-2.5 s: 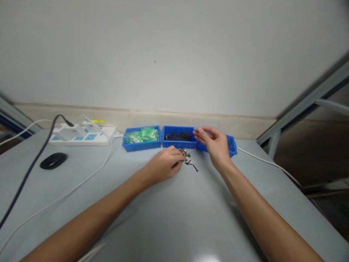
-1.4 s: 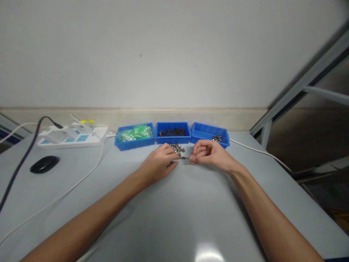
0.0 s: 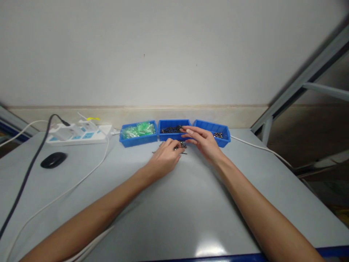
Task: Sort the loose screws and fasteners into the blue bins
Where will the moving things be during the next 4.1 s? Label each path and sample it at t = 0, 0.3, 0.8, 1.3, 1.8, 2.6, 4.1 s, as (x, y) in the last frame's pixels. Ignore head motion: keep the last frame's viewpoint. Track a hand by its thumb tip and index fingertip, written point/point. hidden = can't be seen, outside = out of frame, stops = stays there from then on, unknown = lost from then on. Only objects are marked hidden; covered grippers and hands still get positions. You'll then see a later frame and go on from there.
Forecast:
left hand: (180, 154)/(184, 153) (181, 154)/(181, 155) (180, 151)/(183, 152) (180, 154)/(181, 154) (158, 153)/(160, 155) (165, 149)/(169, 148) (158, 150)/(159, 152)
right hand: (187, 132)/(183, 130) (189, 137)/(187, 129) (186, 145)/(186, 147) (185, 149)/(184, 151) (195, 130)/(191, 127) (191, 138)/(190, 141) (196, 133)/(196, 130)

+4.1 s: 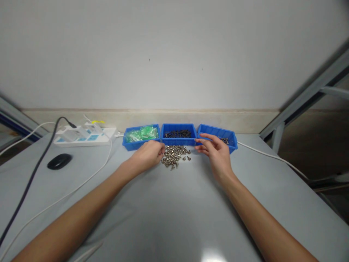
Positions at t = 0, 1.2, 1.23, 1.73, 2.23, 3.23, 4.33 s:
small silver screw: (189, 158) (189, 158) (189, 158) (188, 156) (189, 159) (197, 143) hidden
left hand: (160, 154)/(161, 157) (175, 154)/(178, 153) (175, 155)/(179, 152) (176, 157)/(175, 158) (172, 158)/(172, 160) (174, 158)/(175, 157) (170, 152)/(173, 152)
right hand: (200, 138)/(200, 135) (206, 138)/(207, 134) (205, 139)/(206, 134) (189, 157)/(184, 153) (189, 160)/(187, 156) (198, 144)/(199, 142) (186, 145)/(190, 140)

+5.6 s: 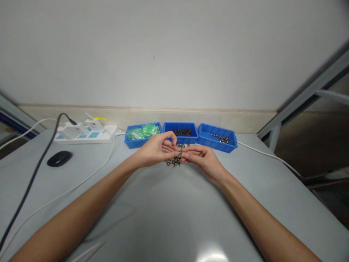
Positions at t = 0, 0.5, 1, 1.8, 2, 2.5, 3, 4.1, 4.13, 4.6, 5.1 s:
small silver screw: hidden hidden (168, 150) (181, 155) (181, 155) hidden hidden hidden hidden hidden hidden
small silver screw: hidden hidden hidden hidden hidden hidden (170, 150) (180, 155) (180, 155) (186, 153) hidden
left hand: (180, 155)/(175, 146) (161, 158)/(162, 159) (164, 158)/(163, 160) (182, 159)/(175, 148) (182, 159)/(176, 150) (165, 155)/(166, 158) (167, 154)/(169, 156) (178, 157)/(174, 144) (178, 157)/(174, 143) (177, 155)/(179, 147) (164, 152)/(171, 152)
right hand: (183, 155)/(182, 151) (208, 137)/(207, 132) (200, 140)/(199, 137) (183, 157)/(182, 153) (184, 158)/(182, 154) (208, 137)/(207, 133) (201, 140)/(198, 139) (183, 158)/(182, 152) (183, 158)/(182, 152) (187, 153)/(187, 149) (205, 139)/(206, 133)

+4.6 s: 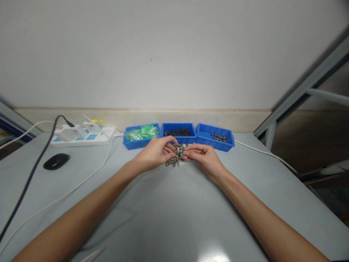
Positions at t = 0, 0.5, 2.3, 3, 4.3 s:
small silver screw: hidden hidden hidden (184, 151) (201, 137)
left hand: (175, 155)/(177, 147) (163, 152)/(170, 152) unknown
right hand: (185, 152)/(185, 149) (203, 138)/(204, 132) (205, 136)/(207, 133) (184, 151)/(184, 146) (202, 138)/(204, 132)

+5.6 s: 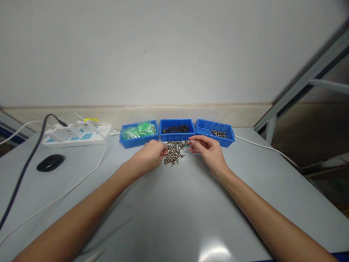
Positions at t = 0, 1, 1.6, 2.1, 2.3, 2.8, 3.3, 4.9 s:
small silver screw: (166, 149) (180, 154) (200, 137) hidden hidden hidden hidden hidden
left hand: (159, 155)/(163, 159) (180, 155)/(173, 144) (163, 148)/(169, 147) (161, 150)/(163, 151) (159, 149)/(165, 148) (162, 150)/(166, 150) (163, 146)/(168, 147) (164, 149)/(169, 150)
right hand: (191, 140)/(189, 139) (180, 157)/(181, 152) (202, 134)/(205, 133) (200, 134)/(201, 131) (197, 136)/(197, 133) (196, 136)/(195, 134) (193, 139)/(192, 138) (206, 132)/(209, 127)

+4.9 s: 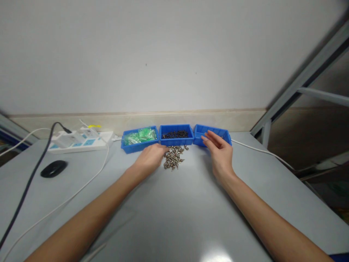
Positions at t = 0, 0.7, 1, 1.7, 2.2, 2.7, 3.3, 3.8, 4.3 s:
small silver screw: hidden hidden (168, 153) (178, 152) (185, 150) hidden hidden hidden hidden
small silver screw: hidden hidden hidden hidden hidden hidden (165, 150) (167, 150) (179, 154)
left hand: (164, 154)/(169, 155) (163, 153)/(167, 153) (165, 156)/(169, 159) (178, 154)/(175, 149) (174, 153)/(176, 150) (165, 154)/(167, 157) (163, 154)/(167, 152) (164, 152)/(169, 152) (181, 154)/(176, 152)
right hand: (204, 137)/(206, 132) (196, 141)/(196, 137) (195, 142)/(195, 138) (182, 153)/(181, 148) (187, 148)/(186, 145) (197, 142)/(197, 135) (193, 143)/(193, 139) (192, 144)/(190, 143) (180, 158)/(178, 154)

